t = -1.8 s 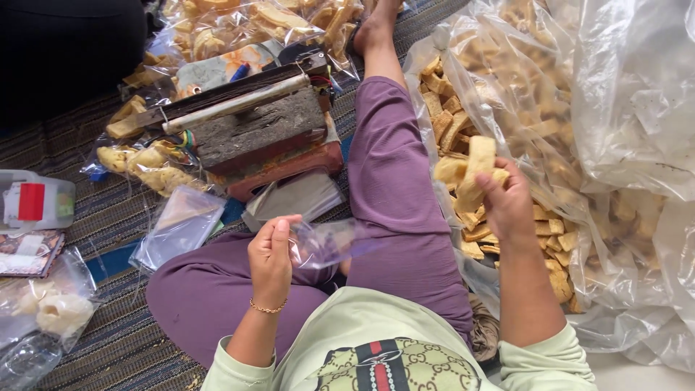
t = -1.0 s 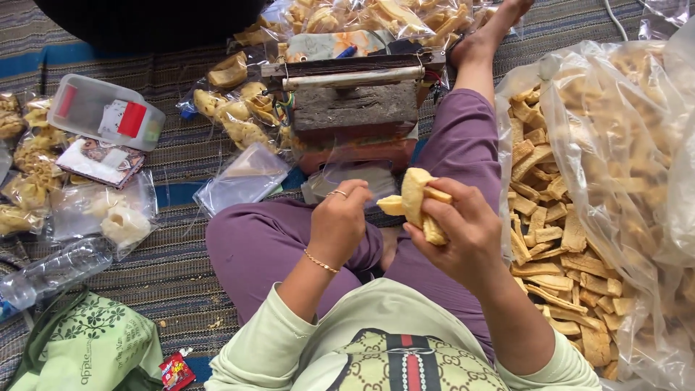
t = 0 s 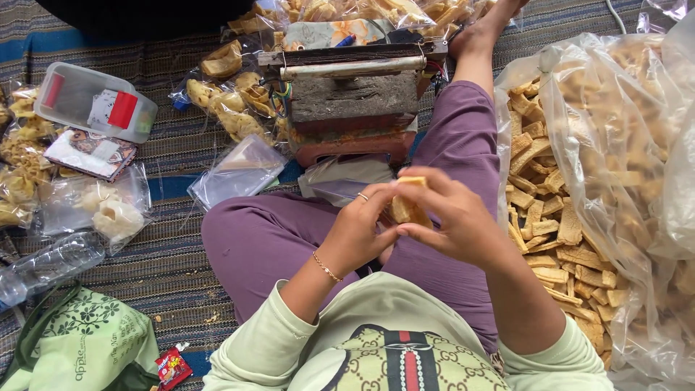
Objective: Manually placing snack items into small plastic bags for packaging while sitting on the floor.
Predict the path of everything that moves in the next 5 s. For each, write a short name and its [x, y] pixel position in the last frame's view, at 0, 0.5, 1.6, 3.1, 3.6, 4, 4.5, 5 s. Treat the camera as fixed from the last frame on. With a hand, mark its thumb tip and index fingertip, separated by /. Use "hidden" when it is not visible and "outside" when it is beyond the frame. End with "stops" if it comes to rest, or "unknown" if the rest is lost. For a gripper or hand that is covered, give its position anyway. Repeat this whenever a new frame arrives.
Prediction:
small clear plastic bag: [389, 215] [390, 215] [395, 212] [389, 277] [378, 264] [380, 265] [372, 239] [383, 203]
handful of yellow snack sticks: [406, 202] [424, 204] [400, 208] [394, 269] [376, 269] [380, 274] [370, 244] [383, 204]
left hand: [401, 229]/[401, 195] [384, 206]/[395, 186] [382, 224]/[394, 185] [402, 274]/[406, 247] [391, 243]/[396, 231] [391, 273]/[402, 234] [365, 222]/[380, 189] [368, 193]/[365, 188]
right hand: [398, 230]/[392, 192] [437, 204]/[440, 174] [443, 214]/[432, 190] [414, 228]/[409, 221] [391, 244]/[391, 240] [405, 230]/[427, 231] [418, 191]/[406, 187] [427, 194]/[422, 187]

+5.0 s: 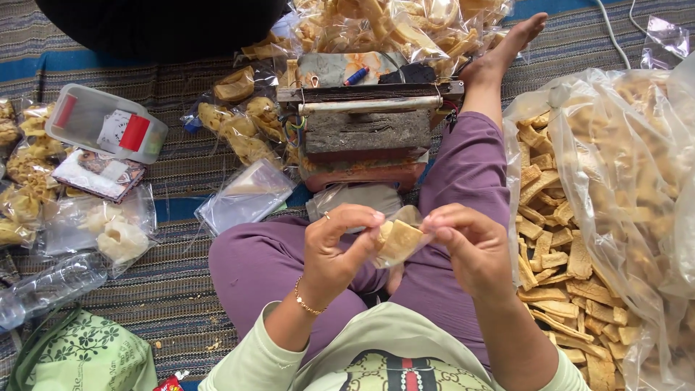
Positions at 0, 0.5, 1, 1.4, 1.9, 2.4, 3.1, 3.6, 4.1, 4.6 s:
small clear plastic bag: [397, 239] [390, 244] [389, 158] [381, 156] [381, 172] [388, 266] [360, 264] hidden hidden hidden
handful of yellow snack sticks: [397, 240] [390, 244] [389, 160] [380, 161] [380, 174] [388, 264] [369, 266] hidden hidden hidden
left hand: [383, 230]/[381, 225] [360, 215]/[370, 215] [364, 132]/[366, 136] [348, 116]/[349, 117] [358, 135]/[360, 134] [388, 234]/[389, 234] [359, 243]/[360, 231] [351, 230]/[341, 210] [353, 217]/[347, 207] [313, 228]/[315, 210]
right hand: [440, 229]/[436, 222] [430, 229]/[430, 225] [422, 123]/[419, 118] [410, 110]/[411, 113] [414, 134]/[417, 123] [395, 233]/[390, 225] [380, 296]/[372, 258] [530, 206]/[524, 188] [527, 280]/[551, 271] [503, 272]/[522, 247]

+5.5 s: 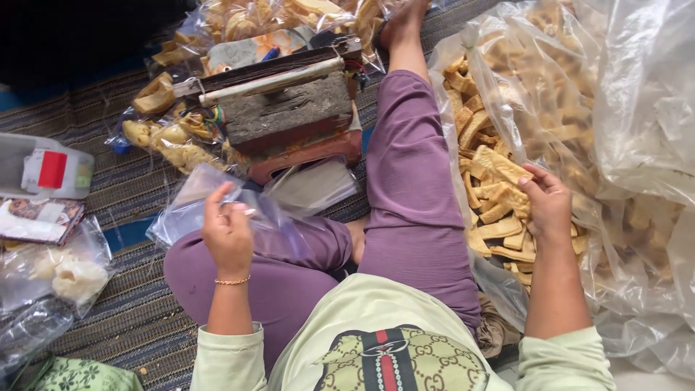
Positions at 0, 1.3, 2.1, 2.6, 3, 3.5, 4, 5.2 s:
small clear plastic bag: [271, 226] [286, 199] [303, 226] [326, 233] [347, 219] [341, 220] [337, 221] [335, 232]
handful of yellow snack sticks: [503, 176] [386, 179] [351, 223] [347, 215] [346, 207] [339, 213] [336, 214] [332, 244]
left hand: [240, 207]/[230, 182] [254, 223]/[253, 218] [295, 214]/[290, 209] [326, 224]/[333, 207] [342, 224]/[348, 192] [330, 222]/[340, 201] [326, 229]/[334, 203] [317, 242]/[342, 198]
right hand: [521, 181]/[528, 163] [395, 175]/[389, 168] [370, 214]/[383, 195] [362, 185]/[367, 171] [389, 188]/[384, 164] [474, 176]/[480, 165] [473, 168]/[475, 162] [364, 188]/[359, 190]

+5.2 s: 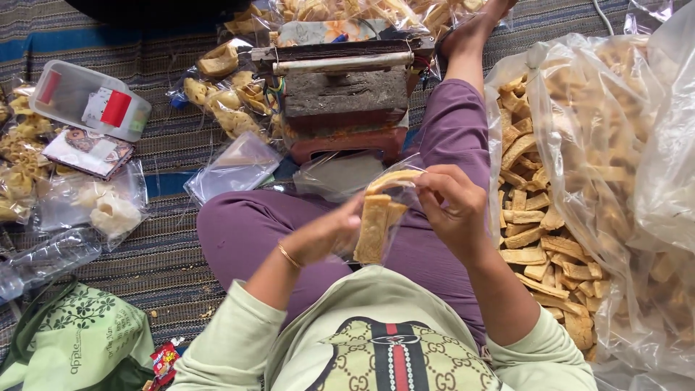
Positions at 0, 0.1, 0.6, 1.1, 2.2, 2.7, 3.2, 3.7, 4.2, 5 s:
small clear plastic bag: [380, 217] [385, 232] [391, 221] [379, 217] [365, 209] [361, 123] [353, 117] [350, 136] [352, 194] hidden
handful of yellow snack sticks: [375, 228] [382, 240] [385, 233] [371, 233] [364, 213] [364, 129] [359, 129] [351, 146] [351, 206] hidden
curved yellow snack stick: [393, 178] [398, 184] [386, 203] [372, 209] [357, 206] [354, 118] [341, 118] [340, 133] [335, 199] hidden
left hand: [365, 222]/[390, 187] [368, 234]/[391, 212] [388, 236]/[396, 204] [391, 228]/[390, 191] [333, 185]/[338, 181] [334, 103]/[335, 106] [318, 72]/[318, 75] [329, 101]/[329, 101] [294, 163]/[299, 156] [451, 388]/[464, 378]
right hand: [419, 181]/[414, 181] [413, 188]/[417, 170] [403, 198]/[403, 183] [412, 190]/[438, 199] [407, 192]/[400, 191] [386, 88]/[381, 86] [378, 65]/[379, 69] [377, 91]/[386, 72] [360, 223]/[357, 179] [510, 178]/[511, 161]

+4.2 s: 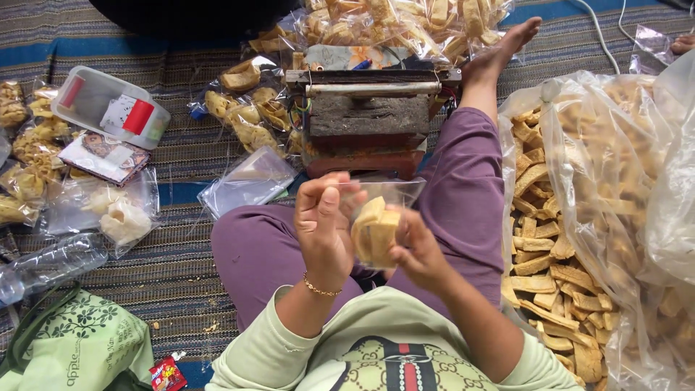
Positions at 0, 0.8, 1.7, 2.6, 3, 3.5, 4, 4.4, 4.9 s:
small clear plastic bag: hidden hidden hidden [326, 203] [403, 253] [389, 199] [395, 206] [385, 194] [372, 248]
handful of yellow snack sticks: hidden hidden hidden [574, 238] [438, 268] [470, 213] [441, 231] [458, 213] [435, 222]
left hand: [329, 189]/[334, 183] outside [282, 247]/[266, 232] [355, 238]/[347, 230] [390, 258]/[392, 249] [362, 231]/[359, 226] [353, 276]/[374, 200] [350, 227]/[346, 213] [353, 219]/[362, 215]
right hand: [385, 251]/[384, 207] [527, 214]/[528, 198] [519, 258]/[531, 250] [570, 232]/[593, 228] [473, 239]/[480, 214] [479, 215]/[486, 195] [450, 230]/[443, 207] [474, 213]/[477, 196] [441, 221]/[466, 179]

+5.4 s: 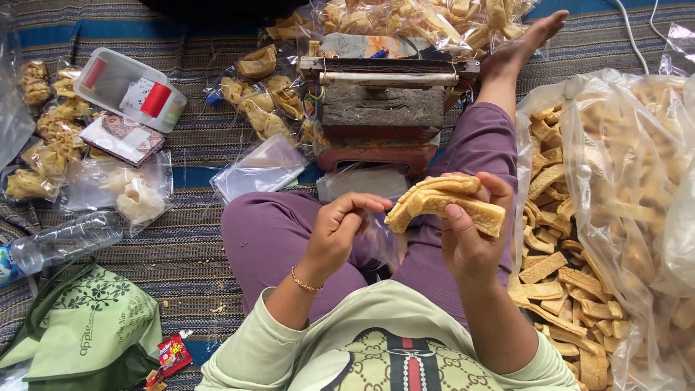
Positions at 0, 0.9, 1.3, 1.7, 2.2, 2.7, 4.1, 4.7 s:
small clear plastic bag: [376, 237] [390, 205] [382, 227] [374, 214] [381, 193] [382, 214] [433, 259] [427, 234]
handful of yellow snack sticks: [443, 202] [439, 232] [444, 209] [421, 234] [424, 223] [414, 228] [417, 282] [416, 245]
left hand: [360, 216]/[382, 212] [371, 200]/[376, 191] [366, 203]/[376, 195] [370, 197]/[374, 189] [363, 193]/[370, 188] [367, 195]/[382, 181] [414, 270]/[430, 267] [420, 238]/[431, 208]
right hand: [451, 208]/[486, 176] [435, 235]/[476, 226] [440, 214]/[462, 217] [417, 242]/[445, 245] [419, 227]/[428, 228] [406, 233]/[417, 240] [538, 222]/[549, 214] [575, 213]/[576, 202]

